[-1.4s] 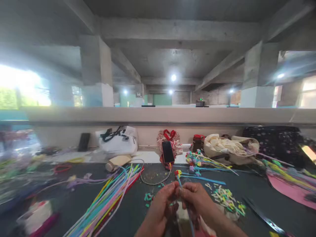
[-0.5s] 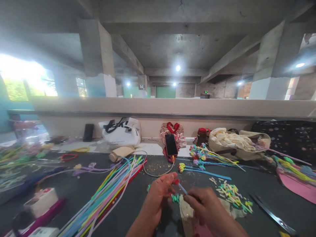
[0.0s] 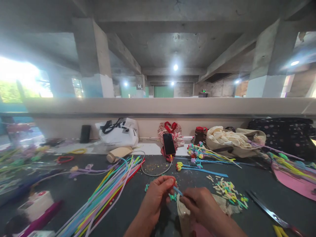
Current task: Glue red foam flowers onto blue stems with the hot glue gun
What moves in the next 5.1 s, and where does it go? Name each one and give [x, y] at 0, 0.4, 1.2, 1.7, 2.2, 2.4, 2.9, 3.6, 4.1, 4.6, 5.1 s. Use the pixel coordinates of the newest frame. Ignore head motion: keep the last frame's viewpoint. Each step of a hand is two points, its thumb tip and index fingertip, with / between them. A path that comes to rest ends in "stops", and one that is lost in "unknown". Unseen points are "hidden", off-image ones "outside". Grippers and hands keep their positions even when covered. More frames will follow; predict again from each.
blue stem with red foam flower: [184, 196] [184, 196] [181, 192] [167, 197] [175, 212] [177, 215] [176, 216] [177, 216] [177, 215] [178, 212] [181, 216]
left hand: [175, 180]/[175, 181] [174, 180]/[175, 181] [182, 185]/[180, 191] [169, 176]/[172, 181] [185, 195]/[186, 202] [187, 198]/[189, 207] [187, 198]/[189, 208] [188, 196]/[188, 206] [186, 197]/[189, 206] [189, 198]/[184, 204] [194, 204]/[188, 210]
right hand: [183, 196]/[186, 209] [181, 197]/[186, 210] [181, 195]/[185, 208] [183, 190]/[184, 204] [195, 186]/[185, 179] [194, 193]/[186, 185] [192, 193]/[189, 191] [191, 186]/[187, 185] [190, 186]/[190, 189] [191, 180]/[190, 183] [193, 195]/[188, 191]

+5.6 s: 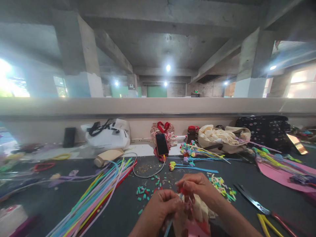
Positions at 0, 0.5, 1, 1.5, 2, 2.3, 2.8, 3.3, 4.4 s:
blue stem with red foam flower: [172, 217] [166, 200] [165, 196] [153, 200] [142, 204] [140, 206] [127, 215] [131, 214] hidden
left hand: [184, 199]/[179, 206] [165, 181]/[161, 188] [159, 175]/[163, 180] [141, 169]/[143, 169] [141, 168]/[142, 170] [145, 175]/[148, 176] [141, 176]/[143, 178] [144, 179]/[146, 180] unknown
right hand: [183, 184]/[177, 190] [166, 197]/[167, 206] [158, 191]/[164, 201] [162, 233]/outside [204, 215]/[213, 223] [190, 196]/[193, 200] [178, 186]/[181, 192] [176, 187]/[172, 192] [163, 190]/[162, 191]

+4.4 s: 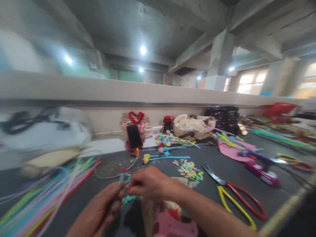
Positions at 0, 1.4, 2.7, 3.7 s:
blue stem with red foam flower: hidden [123, 218] [123, 221] [136, 229]
small red foam piece: hidden [136, 184] [136, 184] [150, 192]
right hand: [132, 192]/[132, 194] [137, 183]/[138, 185] [135, 179]/[139, 185] [183, 220]/[180, 221]

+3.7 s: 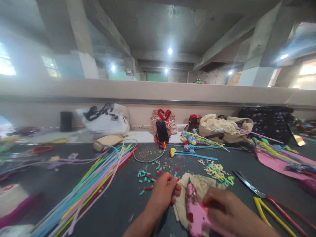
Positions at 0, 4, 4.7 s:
blue stem with red foam flower: [166, 204] [166, 190] [163, 192]
pink hot glue gun: [200, 215] hidden [180, 203]
small red foam piece: [178, 179] [174, 173] [173, 172]
left hand: [179, 179]/[176, 184] [172, 171]/[173, 186] [170, 172]/[170, 182]

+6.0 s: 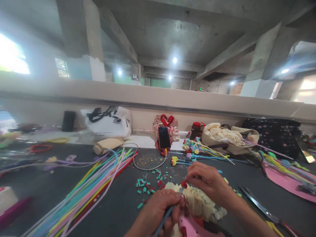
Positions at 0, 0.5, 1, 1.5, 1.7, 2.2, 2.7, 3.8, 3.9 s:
blue stem with red foam flower: [166, 215] [167, 215] [166, 214] [166, 214] [166, 214] [169, 208] [175, 204] stops
left hand: [181, 195]/[181, 212] [181, 195]/[180, 215] [180, 194]/[180, 213] [181, 194]/[182, 210] [180, 196]/[181, 212] [180, 188]/[180, 198] [181, 192]/[178, 196] unknown
right hand: [189, 180]/[190, 186] [189, 183]/[188, 189] [188, 183]/[186, 189] [189, 185]/[185, 188] [189, 185]/[185, 189] [194, 176]/[188, 173] [181, 184]/[182, 187] [184, 185]/[187, 192] [184, 189]/[185, 194]

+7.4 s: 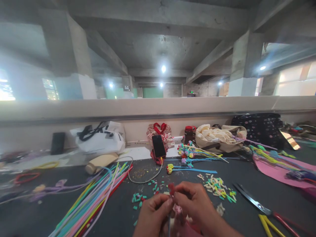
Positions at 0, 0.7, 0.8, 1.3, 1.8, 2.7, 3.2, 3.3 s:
blue stem with red foam flower: [170, 217] [171, 219] [171, 219] [163, 211] [160, 212] [158, 214] stops
right hand: [176, 196]/[173, 203] [172, 199]/[176, 202] [173, 198]/[176, 201] [172, 197]/[169, 191] [179, 188]/[188, 200] [175, 193]/[180, 208] [174, 205]/[172, 214] [175, 202]/[180, 222]

